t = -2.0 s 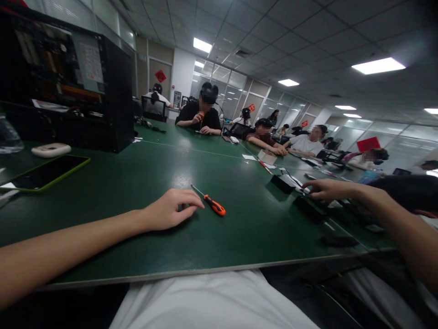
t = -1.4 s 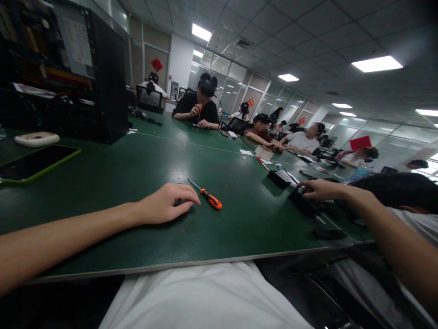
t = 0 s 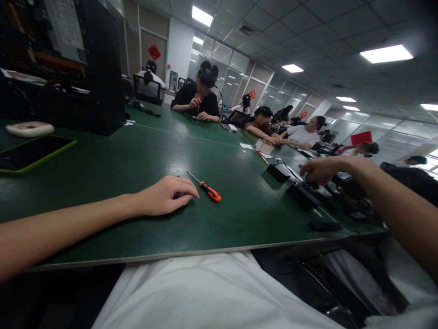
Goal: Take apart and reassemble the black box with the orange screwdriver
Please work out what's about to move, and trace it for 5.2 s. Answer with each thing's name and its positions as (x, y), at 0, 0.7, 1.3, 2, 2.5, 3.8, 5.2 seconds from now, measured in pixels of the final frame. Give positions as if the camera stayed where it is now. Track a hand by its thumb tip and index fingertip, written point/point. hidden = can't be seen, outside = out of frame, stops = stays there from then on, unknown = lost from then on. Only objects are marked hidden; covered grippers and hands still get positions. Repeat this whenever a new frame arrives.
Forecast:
black plastic box: (277, 173) (277, 173) (277, 173) (276, 172) (245, 166) (185, 195) (186, 196)
orange and black screwdriver: (208, 191) (208, 191) (208, 191) (208, 191) (208, 191) (202, 187) (208, 153)
left hand: (192, 198)/(200, 202) (191, 198)/(199, 203) (191, 201)/(198, 204) (190, 200)/(197, 204) (190, 193)/(201, 181) (189, 201)/(200, 192) (189, 202)/(200, 190)

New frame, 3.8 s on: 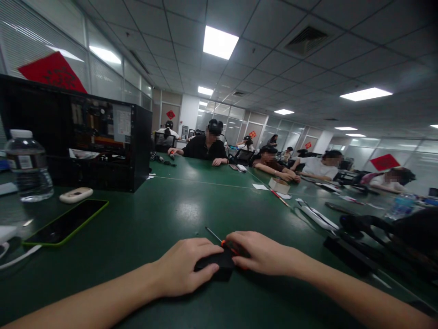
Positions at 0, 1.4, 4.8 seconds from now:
orange and black screwdriver: (227, 246) (235, 216) (240, 218)
right hand: (234, 261)/(227, 246) (236, 214)/(232, 209) (245, 208)/(237, 215)

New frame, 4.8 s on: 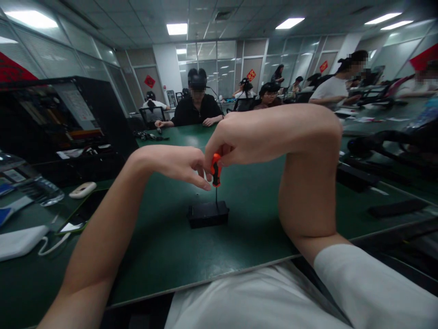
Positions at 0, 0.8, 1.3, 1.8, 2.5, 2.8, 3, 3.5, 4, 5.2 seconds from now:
orange and black screwdriver: (216, 175) (217, 178) (215, 174) (211, 174) (201, 182) (199, 183) (200, 183) (197, 184) (198, 182) (199, 180)
right hand: (219, 163)/(214, 172) (216, 172)/(212, 175) (216, 170)/(210, 177) (211, 170)/(207, 173) (203, 176)/(196, 185) (200, 179)/(194, 188) (199, 182)/(193, 189) (194, 178)/(187, 186) (192, 176)/(186, 177) (195, 185)/(194, 189)

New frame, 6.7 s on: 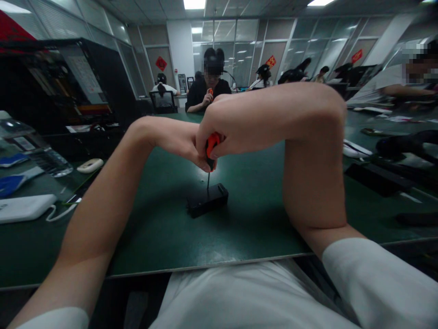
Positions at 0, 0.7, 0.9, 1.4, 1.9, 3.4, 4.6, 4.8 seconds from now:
black plastic box: (207, 200) (207, 200) (207, 200) (207, 200) (207, 200) (222, 190) stops
orange and black screwdriver: (211, 154) (216, 150) (218, 150) (218, 150) (220, 148) hidden (277, 170) (279, 167)
left hand: (209, 171)/(215, 170) (216, 166)/(219, 163) (219, 167)/(222, 163) (219, 165)/(222, 163) (209, 175)/(217, 167) (224, 195)/(227, 183) stops

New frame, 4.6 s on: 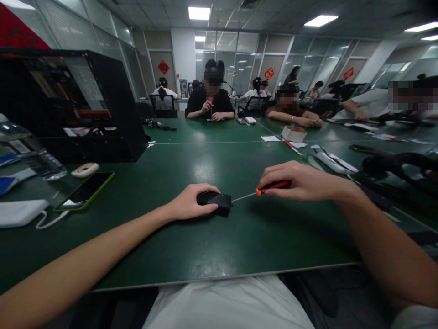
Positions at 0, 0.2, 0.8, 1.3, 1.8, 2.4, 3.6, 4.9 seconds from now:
orange and black screwdriver: (269, 187) (271, 185) (264, 185) (269, 181) (269, 181) (266, 183) (244, 185) (232, 190)
left hand: (218, 208)/(221, 197) (218, 208)/(221, 197) (218, 208)/(221, 197) (218, 208)/(221, 196) (217, 208)/(220, 196) (218, 208)/(221, 196) (220, 204)/(221, 193) (212, 207)/(213, 192)
right hand: (267, 195)/(259, 195) (268, 192)/(260, 192) (263, 192)/(257, 191) (267, 189)/(260, 187) (266, 188)/(259, 187) (264, 191)/(257, 190) (246, 189)/(240, 184) (234, 194)/(234, 190)

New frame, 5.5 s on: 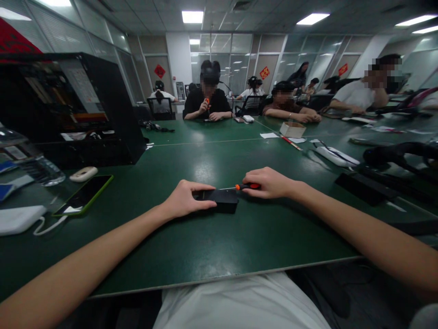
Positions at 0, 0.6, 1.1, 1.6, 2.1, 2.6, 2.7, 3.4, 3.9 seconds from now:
orange and black screwdriver: (246, 186) (246, 186) (253, 208) stops
left hand: (216, 205)/(215, 190) (217, 205)/(215, 191) (216, 202)/(216, 191) (215, 195)/(217, 190) (213, 187)/(215, 187) (216, 208)/(214, 172) stops
right hand: (244, 193)/(244, 189) (244, 193)/(242, 182) (234, 203)/(228, 195) (233, 200)/(227, 195) (230, 189)/(227, 190) stops

